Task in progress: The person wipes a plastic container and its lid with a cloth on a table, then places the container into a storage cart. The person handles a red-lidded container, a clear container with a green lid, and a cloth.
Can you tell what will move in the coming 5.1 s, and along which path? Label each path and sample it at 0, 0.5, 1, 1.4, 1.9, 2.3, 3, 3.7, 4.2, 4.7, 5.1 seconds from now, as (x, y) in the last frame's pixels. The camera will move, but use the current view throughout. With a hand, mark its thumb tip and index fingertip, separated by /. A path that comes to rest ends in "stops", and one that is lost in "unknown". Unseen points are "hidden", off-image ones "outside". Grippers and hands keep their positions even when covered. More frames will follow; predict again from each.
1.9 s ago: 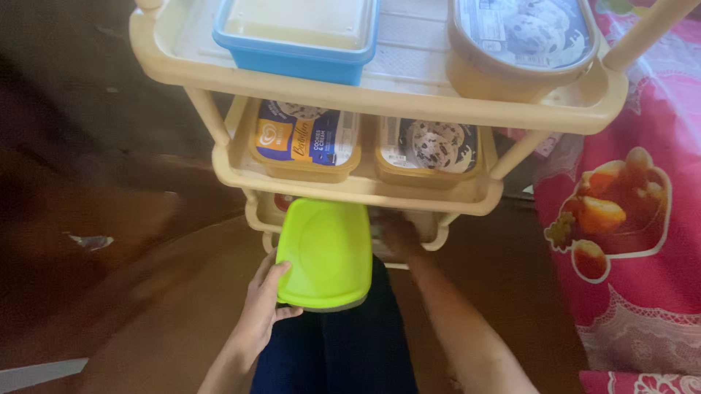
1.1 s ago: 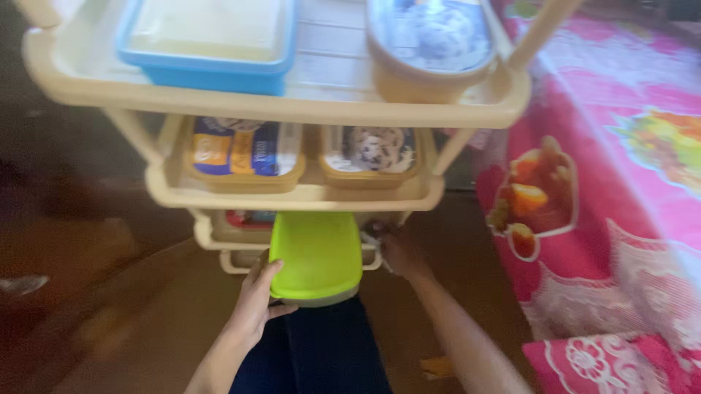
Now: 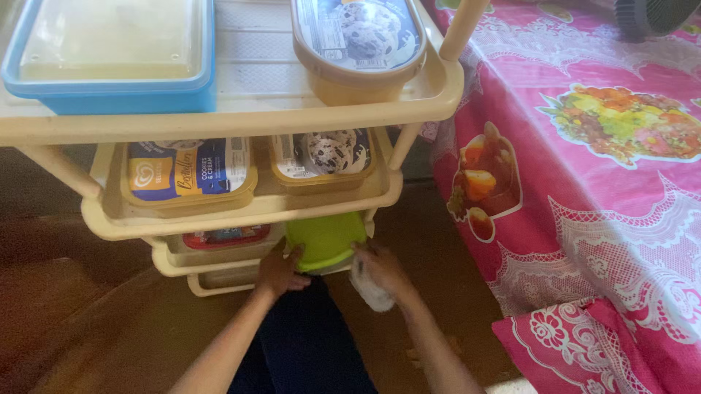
clear container with green lid: (325, 235) (318, 228) (315, 227) (313, 227) (308, 225) (308, 225) (308, 225) (305, 223) (300, 224) (293, 228) (285, 232)
red-lidded container: (226, 236) (226, 236) (226, 236) (226, 236) (226, 236) (230, 234) (213, 238) (212, 235) (208, 238) (211, 237) (207, 232)
white-grey cloth: (369, 287) (348, 262) (343, 261) (345, 258) (320, 274) (259, 269) (251, 281) (323, 254) (325, 238) (324, 243) (319, 244)
left hand: (299, 249)/(284, 239) (299, 236)/(287, 220) (297, 239)/(284, 223) (294, 239)/(281, 226) (195, 254)/(189, 249) (206, 242)/(195, 238) (192, 250)/(177, 240) (247, 239)/(250, 238) (238, 239)/(235, 233) (240, 241)/(239, 236) (236, 234)/(240, 229)
right hand: (356, 244)/(359, 244) (342, 229)/(344, 224) (338, 225)/(340, 222) (339, 225)/(344, 219) (308, 244)/(310, 239) (253, 241)/(252, 228) (237, 247)/(233, 235) (325, 228)/(328, 217) (325, 208)/(343, 206) (319, 226)/(322, 208) (325, 238)/(331, 220)

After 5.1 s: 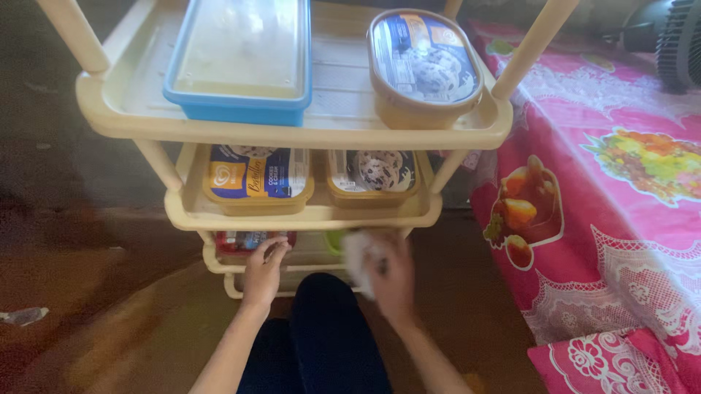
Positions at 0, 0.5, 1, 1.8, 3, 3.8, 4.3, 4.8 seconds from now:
clear container with green lid: (337, 241) (337, 241) (337, 241) (337, 241) (358, 242) (346, 242) (341, 258) (341, 258)
red-lidded container: (252, 241) (226, 240) (226, 240) (226, 240) (263, 244) (268, 245) (285, 257) (285, 257)
white-grey cloth: (360, 260) (286, 247) (359, 247) hidden (363, 277) (343, 280) (356, 297) (366, 250)
ice cream tub with blue and orange label: (259, 175) (259, 175) (259, 175) (245, 168) stops
left hand: (282, 245)/(285, 240) (262, 231)/(270, 225) (257, 229)/(272, 225) (182, 248)/(192, 237) (250, 251)/(236, 241) (255, 252)/(237, 250) (283, 253)/(285, 254) (283, 218)/(279, 194)
right hand: (367, 256)/(373, 239) (294, 240)/(299, 224) (365, 230)/(369, 218) (222, 238)/(213, 223) (379, 249)/(375, 251) (365, 248)/(359, 257) (370, 253)/(363, 256) (394, 195)/(377, 210)

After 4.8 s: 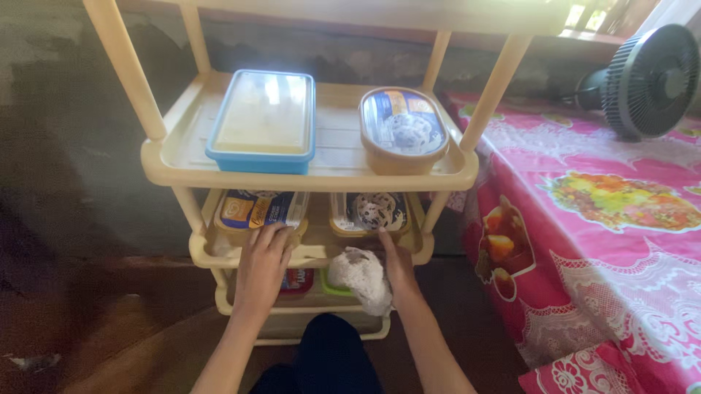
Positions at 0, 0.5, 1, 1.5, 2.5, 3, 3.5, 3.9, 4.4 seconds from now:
white-grey cloth: (360, 278) (347, 267) (338, 279) (351, 280) (629, 64) hidden outside outside outside
ice cream tub with blue and orange label: (262, 211) (264, 212) (262, 212) (269, 172) hidden hidden hidden hidden hidden
ice cream tub with cookie scoop picture: (370, 212) (367, 210) (357, 212) (373, 177) hidden hidden hidden hidden hidden
left hand: (289, 248)/(287, 229) (286, 243)/(294, 227) (291, 245)/(284, 228) (305, 245)/(301, 246) outside unknown
right hand: (382, 229)/(370, 244) (368, 227)/(356, 231) (356, 234)/(351, 248) (365, 241)/(356, 246) (541, 79)/(521, 111) outside/(641, 10) outside outside outside

